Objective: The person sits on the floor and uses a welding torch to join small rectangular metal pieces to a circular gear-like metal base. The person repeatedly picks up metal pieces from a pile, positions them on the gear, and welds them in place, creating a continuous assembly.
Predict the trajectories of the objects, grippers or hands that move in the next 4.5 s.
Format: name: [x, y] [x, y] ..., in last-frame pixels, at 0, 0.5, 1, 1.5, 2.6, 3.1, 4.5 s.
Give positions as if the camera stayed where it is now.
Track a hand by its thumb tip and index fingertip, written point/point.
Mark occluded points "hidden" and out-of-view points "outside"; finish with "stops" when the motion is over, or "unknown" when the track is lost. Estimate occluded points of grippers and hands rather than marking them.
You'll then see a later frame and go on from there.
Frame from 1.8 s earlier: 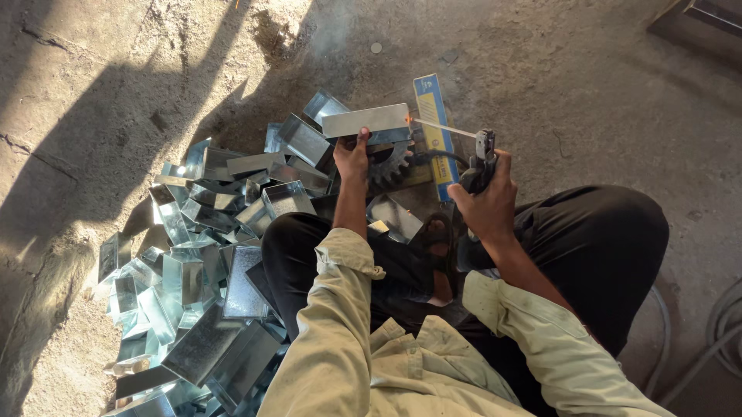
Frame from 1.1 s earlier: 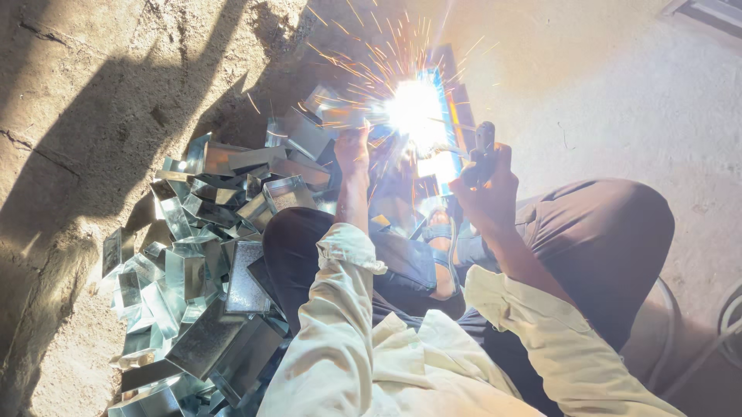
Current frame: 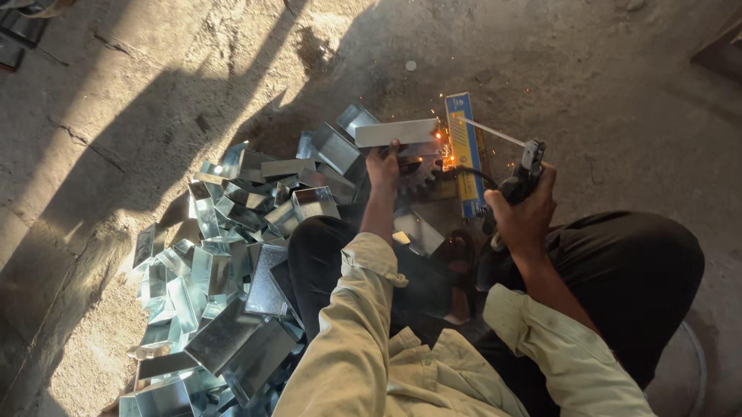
welding electrode holder with rod: [525, 174] [536, 178] [540, 170] [523, 178] [498, 175] [489, 181] [489, 180]
rectangular sheet-metal box: [397, 136] [386, 165] [357, 30] [403, 28] stops
rectangular sheet-metal box: [314, 204] [314, 204] [313, 208] [311, 212] [399, 144] stops
left hand: [395, 140]/[396, 137] [379, 164]/[376, 158] [338, 68]/[329, 34] [302, 207]/[287, 208] [395, 179]/[395, 145] stops
right hand: [491, 189]/[526, 168] [501, 192]/[536, 174] [505, 188]/[539, 168] [492, 192]/[525, 170] [474, 194]/[504, 165] [463, 200]/[497, 166] [469, 199]/[494, 167]

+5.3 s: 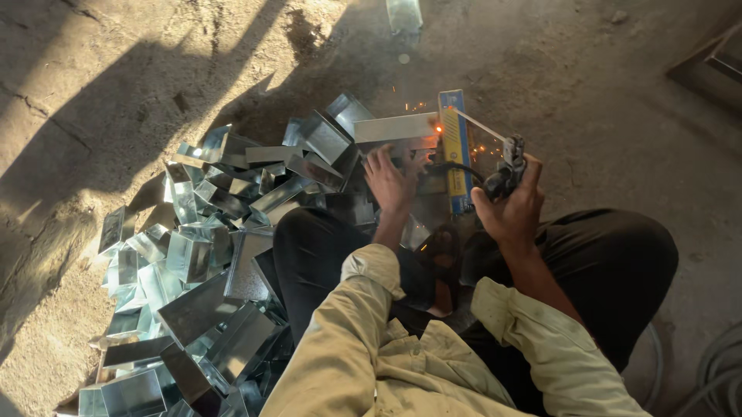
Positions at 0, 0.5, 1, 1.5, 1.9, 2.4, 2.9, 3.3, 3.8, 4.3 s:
rectangular sheet-metal box: [397, 132] [385, 109] [405, 130] [409, 130] [408, 133] [409, 129] [411, 129] [404, 130] [397, 130] [404, 143]
left hand: [408, 156]/[382, 146] [382, 118]/[379, 110] [394, 118]/[400, 115] [399, 149]/[398, 108] [394, 145]/[392, 101] [394, 136]/[392, 96] [395, 141]/[393, 99] [391, 137]/[391, 100] [383, 149]/[391, 135] [393, 141]/[390, 122]

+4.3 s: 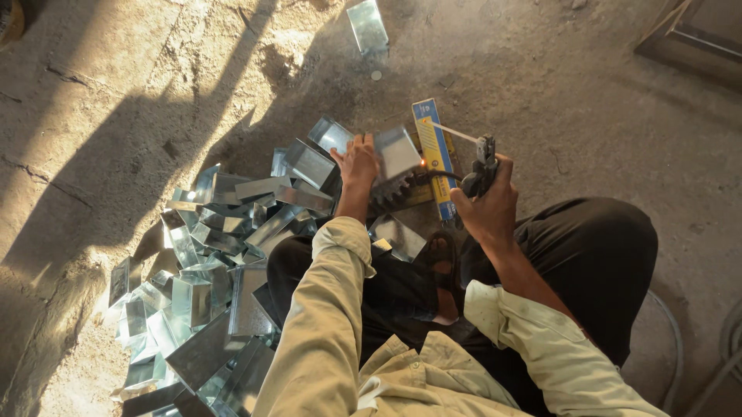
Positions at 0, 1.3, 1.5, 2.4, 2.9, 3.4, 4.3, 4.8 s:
welding electrode holder with rod: [481, 169] [464, 174] stops
rectangular sheet-metal box: [386, 155] [375, 140] stops
left hand: [374, 155]/[369, 137] [375, 167]/[375, 147] [374, 166]/[375, 149] [380, 170]/[372, 151] [377, 161]/[373, 147] [378, 166]/[374, 150] [377, 157]/[371, 144] [378, 159]/[373, 144]
right hand: [456, 186]/[486, 159] [443, 194]/[471, 159] [443, 194]/[469, 159] [447, 193]/[476, 161] [443, 193]/[472, 157] [445, 193]/[468, 164] [445, 191]/[477, 156] [443, 191]/[473, 156]

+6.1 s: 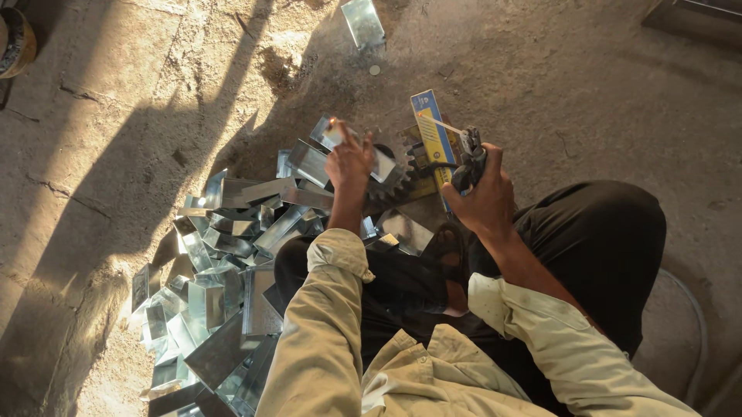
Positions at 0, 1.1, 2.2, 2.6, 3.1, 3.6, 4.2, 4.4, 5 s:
welding electrode holder with rod: [470, 161] [454, 167] [456, 165] [457, 166] [469, 156] [470, 160] [477, 162] [475, 160] [465, 167]
rectangular sheet-metal box: [361, 154] [366, 142] [368, 140] [365, 140] [369, 136] [369, 143] [322, 24] [332, 37] [332, 37]
left hand: [368, 136]/[340, 124] [379, 152]/[364, 134] [378, 159]/[367, 142] [379, 156]/[367, 143] [379, 158]/[366, 140] [379, 156]/[372, 117] [355, 67]/[329, 9] [367, 118]/[333, 73] [254, 304]/[225, 308]
right hand: [447, 182]/[479, 146] [437, 190]/[461, 142] [437, 187]/[460, 143] [439, 187]/[461, 140] [448, 181]/[471, 146] [448, 182]/[479, 137] [453, 180]/[485, 139] [449, 177]/[481, 139] [445, 193]/[466, 160]

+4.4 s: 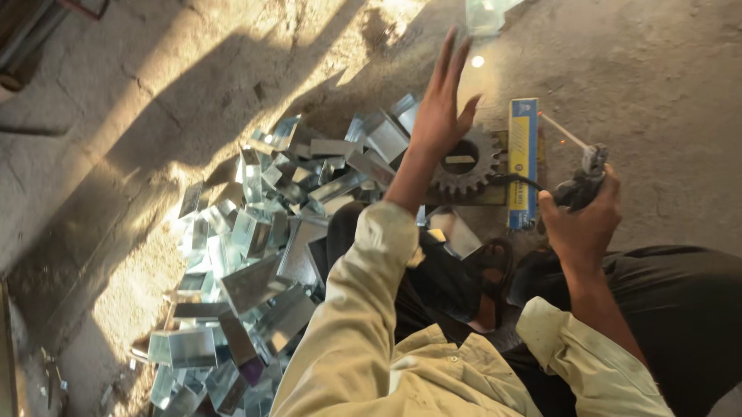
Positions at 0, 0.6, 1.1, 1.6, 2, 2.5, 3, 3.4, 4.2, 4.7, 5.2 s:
welding electrode holder with rod: [583, 182] [564, 187] [556, 188] [555, 188] [561, 185] [557, 182] [559, 182] [559, 181] [559, 182] [559, 179] [578, 176]
rectangular sheet-metal box: [323, 256] [323, 256] [318, 255] [339, 151] [475, 140] [472, 139] [476, 128] stops
left hand: [474, 105]/[461, 48] [299, 252]/[272, 246] [329, 269]/[317, 261] [318, 171]/[318, 155] [466, 138]/[487, 114] [456, 150]/[466, 129] [461, 155]/[465, 133] [460, 161]/[464, 133] [462, 159]/[465, 133] [464, 158]/[465, 133] [475, 162]/[466, 134]
right hand: [545, 192]/[598, 162] [530, 206]/[569, 179] [525, 203]/[566, 172] [524, 206]/[572, 170] [527, 199]/[579, 165] [526, 198]/[575, 161] [531, 197]/[578, 161] [530, 197]/[580, 160] [530, 198]/[577, 161] [534, 199]/[575, 164] [545, 190]/[601, 157]

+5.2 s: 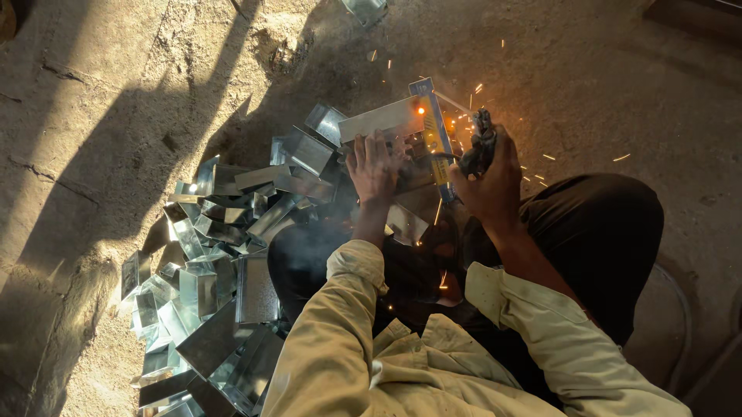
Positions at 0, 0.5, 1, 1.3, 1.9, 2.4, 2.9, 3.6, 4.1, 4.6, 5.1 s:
welding electrode holder with rod: [479, 144] [477, 146] [471, 146] [468, 151] [460, 156] [466, 158] [460, 159] [458, 155] [471, 155] stops
rectangular sheet-metal box: [380, 122] [382, 121] [377, 119] [377, 120] [377, 123] [375, 125] [375, 125] [375, 125] [378, 127] [374, 127] [383, 141]
left hand: [394, 155]/[378, 130] [379, 133]/[361, 108] [382, 148]/[374, 109] [392, 140]/[380, 104] [386, 143]/[372, 126] [377, 210]/[366, 199] [376, 208]/[364, 196] [378, 204]/[365, 194] [395, 150]/[383, 104] [388, 151]/[383, 142] [363, 129]/[370, 124]
right hand: [456, 164]/[492, 122] [453, 168]/[487, 122] [448, 170]/[482, 125] [446, 173]/[478, 127] [440, 178]/[469, 131] [449, 174]/[477, 136] [440, 180]/[467, 137] [440, 181]/[461, 144] [447, 172]/[481, 128] stops

